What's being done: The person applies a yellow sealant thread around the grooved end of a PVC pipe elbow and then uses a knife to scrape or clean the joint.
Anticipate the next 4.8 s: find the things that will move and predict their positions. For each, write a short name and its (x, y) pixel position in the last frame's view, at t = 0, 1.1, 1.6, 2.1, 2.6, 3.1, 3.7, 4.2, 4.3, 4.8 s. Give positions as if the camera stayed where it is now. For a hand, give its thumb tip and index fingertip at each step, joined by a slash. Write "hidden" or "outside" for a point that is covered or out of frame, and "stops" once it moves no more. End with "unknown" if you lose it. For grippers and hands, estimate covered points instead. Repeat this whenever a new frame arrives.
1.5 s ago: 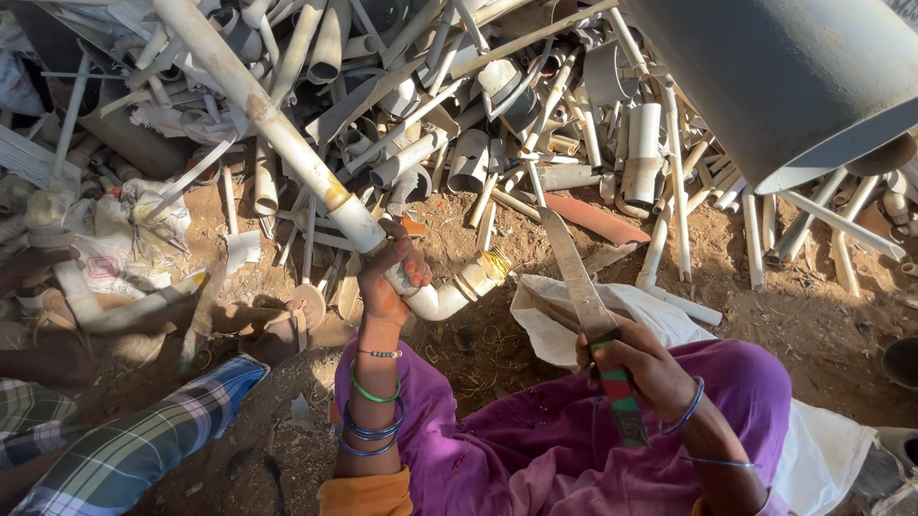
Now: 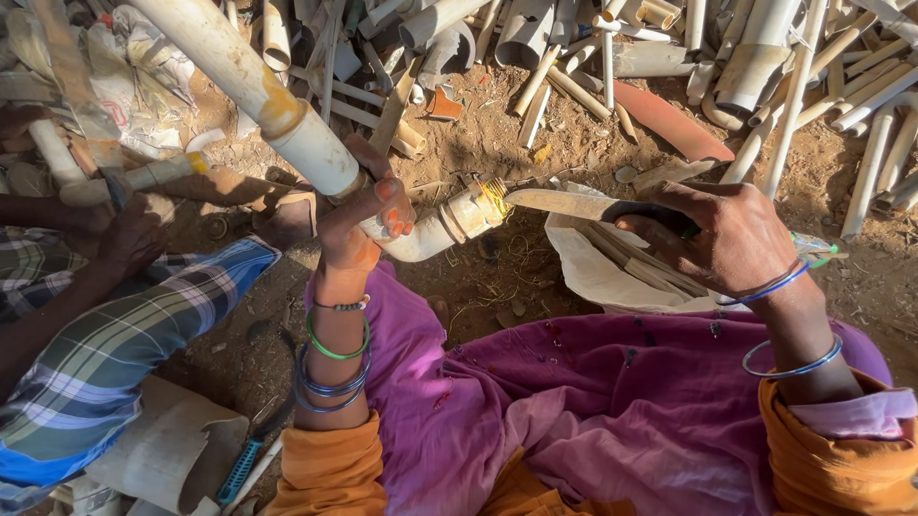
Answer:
white PVC pipe with elbow: (308, 146) (288, 136) (242, 140) (226, 152) (308, 131) (303, 141) (238, 141) (191, 149) (211, 140) (330, 142)
knife with red and green handle: (624, 212) (569, 238) (565, 256) (716, 171) (594, 224) (726, 140) (842, 157) (864, 154) (788, 148) (547, 228)
yellow sealant thread: (492, 199) (483, 180) (474, 191) (461, 200) (506, 242) (565, 203) (620, 146) (514, 163) (500, 184) (507, 255)
left hand: (391, 188)/(378, 175) (369, 177)/(368, 154) (314, 179)/(325, 174) (309, 185)/(311, 184) (361, 189)/(369, 184) (368, 187)/(371, 159) (311, 163)/(306, 155) (261, 150)/(260, 161) (275, 154)/(273, 154) (398, 184)/(386, 164)
right hand: (635, 225)/(630, 201) (569, 242)/(581, 275) (585, 256)/(577, 302) (681, 177)/(688, 177) (540, 242)/(537, 246) (656, 161)/(667, 183) (885, 119)/(866, 162) (823, 118)/(849, 137) (732, 136)/(745, 139) (506, 224)/(519, 216)

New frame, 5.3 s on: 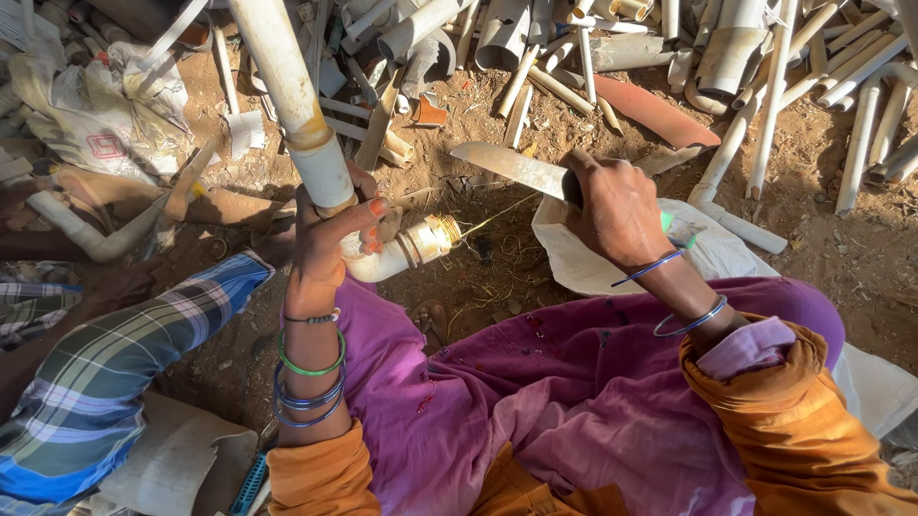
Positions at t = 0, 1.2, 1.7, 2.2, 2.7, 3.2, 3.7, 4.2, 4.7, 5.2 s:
white PVC pipe with elbow: (320, 168) (131, 181) (152, 116) (325, 155) (369, 174) (323, 190) (262, 158) (159, 172) (286, 171) (401, 161)
knife with red and green handle: (562, 183) hidden hidden (543, 244) (516, 238) (536, 219) (668, 162) (804, 141) (548, 216) (615, 279)
yellow sealant thread: (495, 216) (606, 236) (522, 215) (526, 288) (510, 257) (516, 238) (543, 178) (780, 164) (492, 268) (505, 292)
left hand: (378, 206)/(366, 191) (171, 196)/(191, 203) (220, 135)/(221, 141) (375, 197)/(369, 179) (413, 217)/(410, 193) (371, 235)/(379, 222) (314, 184)/(321, 171) (193, 190)/(224, 195) (335, 201)/(343, 189) (430, 195)/(419, 196)
right hand: (580, 198)/(573, 157) (662, 168)/(670, 145) (604, 240)/(605, 214) (536, 270)/(538, 227) (482, 258)/(476, 233) (517, 236)/(515, 213) (608, 163)/(613, 164) (756, 122)/(761, 121) (525, 231)/(533, 217) (592, 288)/(590, 282)

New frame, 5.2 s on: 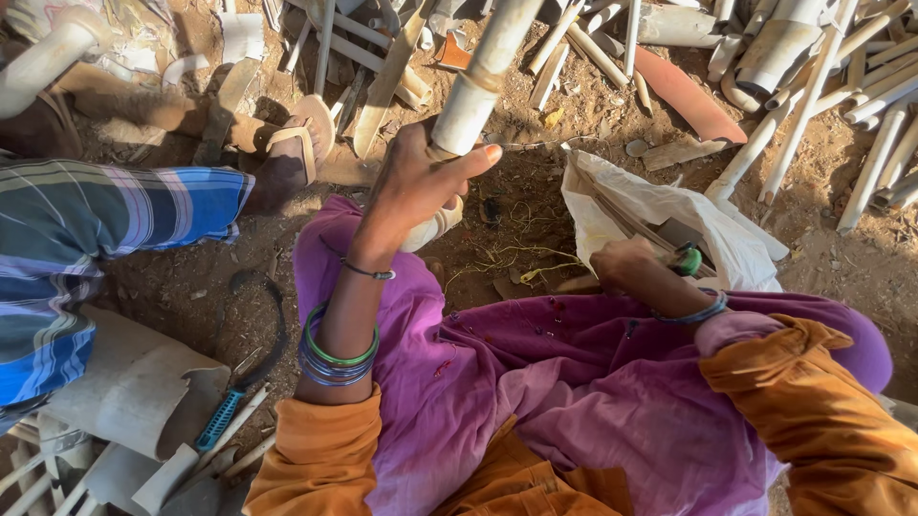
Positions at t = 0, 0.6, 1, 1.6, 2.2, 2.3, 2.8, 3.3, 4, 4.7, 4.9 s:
white PVC pipe with elbow: (465, 112) (478, 117) (485, 115) (351, 123) (282, 88) (280, 83) (290, 80) (309, 72) (362, 71) (294, 82) (284, 77)
knife with red and green handle: (638, 272) (569, 265) (586, 241) (639, 167) (665, 273) (669, 270) (687, 252) (675, 256) (626, 302) (668, 270) (683, 267)
yellow sealant thread: (538, 271) (577, 223) stops
left hand: (492, 155)/(474, 155) (498, 157)/(478, 143) (504, 155)/(481, 157) (406, 157)/(416, 141) (281, 132)/(340, 135) (274, 128)/(334, 136) (275, 110)/(342, 109) (300, 97)/(366, 87) (347, 100)/(419, 90) (279, 108)/(346, 95) (285, 105)/(342, 93)
right hand: (613, 278)/(611, 271) (618, 271)/(597, 267) (558, 254)/(564, 252) (694, 254)/(659, 173) (650, 293)/(647, 252) (647, 290)/(663, 256) (671, 263)/(698, 242) (665, 270)/(688, 247) (621, 321)/(605, 291) (665, 269)/(677, 245) (684, 260)/(694, 248)

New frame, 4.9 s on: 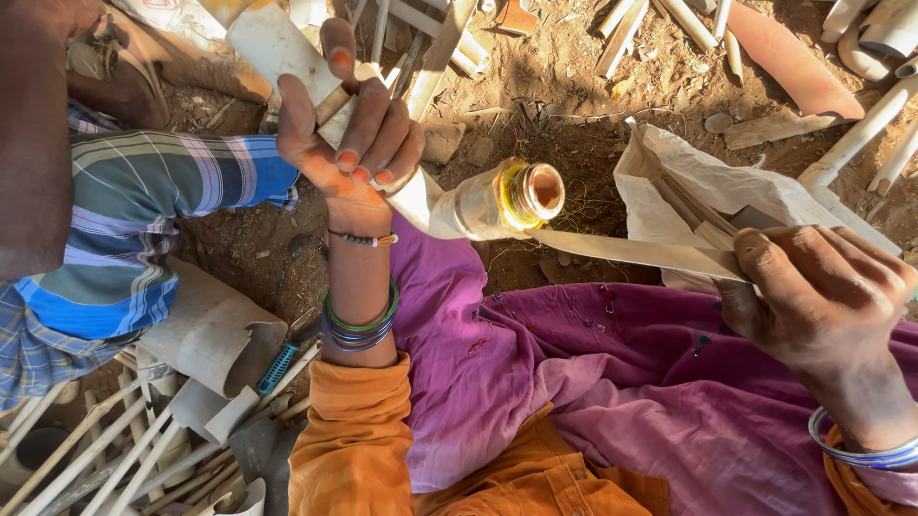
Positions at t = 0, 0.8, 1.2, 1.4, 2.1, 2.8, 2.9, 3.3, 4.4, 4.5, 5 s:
white PVC pipe with elbow: (277, 50) (272, 83) (269, 87) (297, 83) (445, 92) (532, 187) (522, 171) (368, 158) (323, 232) (324, 234) (325, 271)
knife with red and green handle: (724, 265) (690, 213) (688, 215) (685, 216) (673, 200) (658, 215) (672, 244) (672, 228) (638, 245) stops
left hand: (281, 80)/(337, 66) (359, 108)/(351, 96) (325, 97)/(335, 104) (361, 104)/(367, 102) (485, 122)/(504, 114) (623, 326)/(642, 231) (616, 328)/(645, 248) (552, 182)/(547, 161) (535, 164)/(538, 132) (528, 156)/(534, 126) (543, 149)/(544, 143)
right hand: (726, 257)/(740, 245) (699, 223)/(718, 199) (695, 217)/(718, 188) (690, 212)/(712, 182) (625, 221)/(615, 207) (603, 258)/(615, 242) (604, 272)/(619, 247) (676, 253)/(671, 240) (630, 259)/(634, 225) (627, 256)/(633, 239) (629, 265)/(631, 225)

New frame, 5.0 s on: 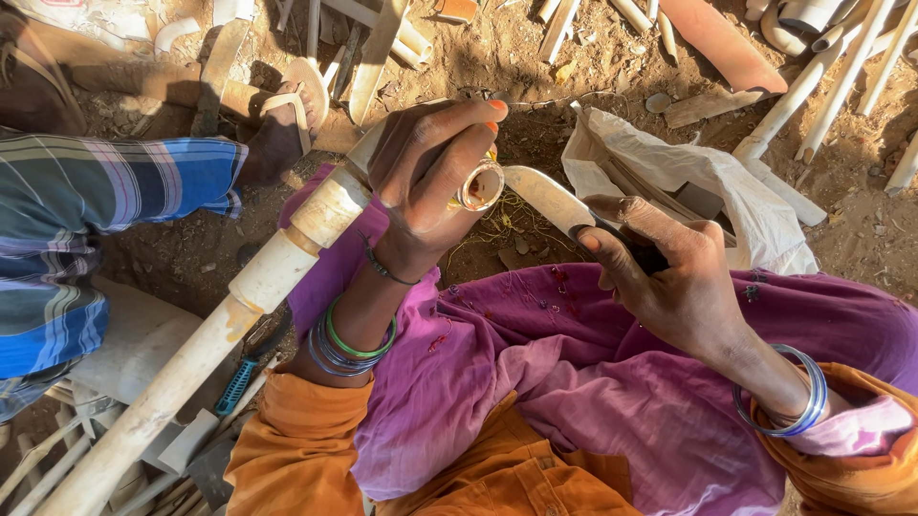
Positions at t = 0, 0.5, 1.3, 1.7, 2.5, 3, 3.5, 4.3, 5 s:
white PVC pipe with elbow: (273, 272) (283, 245) (308, 238) (335, 239) (347, 231) (356, 224) (420, 202) (308, 200) (329, 247)
knife with red and green handle: (595, 229) (593, 237) (606, 214) (624, 226) (619, 213) (604, 203) (683, 174) (612, 214) (586, 228)
left hand: (493, 134)/(494, 125) (487, 132)/(489, 125) (485, 129)/(475, 117) (549, 168)/(548, 147) (550, 178)/(553, 160) (548, 182)/(549, 118) (548, 224)/(521, 130) (525, 182)/(546, 120) (507, 178)/(535, 154)
right hand: (587, 246)/(586, 207) (582, 252)/(586, 240) (576, 245)/(614, 219) (551, 221)/(571, 205) (554, 192)/(562, 191) (567, 208)/(599, 169) (648, 152)/(704, 107) (585, 245)/(610, 207) (564, 249)/(582, 225)

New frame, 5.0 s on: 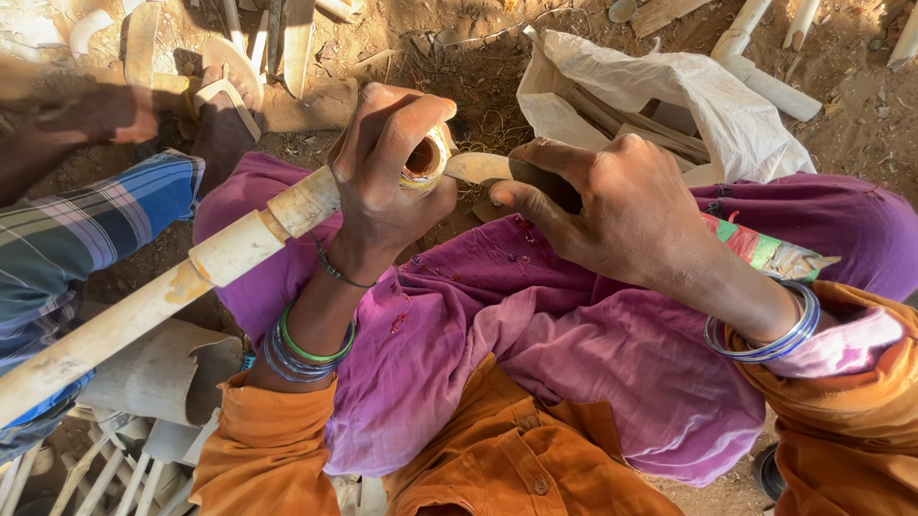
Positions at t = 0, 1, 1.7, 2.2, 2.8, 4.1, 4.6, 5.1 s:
white PVC pipe with elbow: (235, 249) (272, 267) (267, 271) (271, 277) (283, 274) (282, 277) (290, 276) (293, 273)
knife with red and green handle: (524, 175) (502, 186) (518, 165) (514, 166) (504, 172) (542, 163) (530, 161) (530, 164)
left hand: (430, 135)/(441, 102) (453, 118)/(420, 116) (419, 106)/(406, 94) (428, 92)/(405, 93) (458, 101)/(399, 100) (456, 123)/(420, 116) (448, 121)/(426, 117) (446, 116)/(424, 113)
right hand: (499, 204)/(522, 172) (476, 189)/(494, 221) (489, 196)/(519, 175) (483, 195)/(526, 174) (469, 192)/(498, 198) (517, 174)/(517, 152) (498, 171)/(546, 168) (494, 175)/(544, 169)

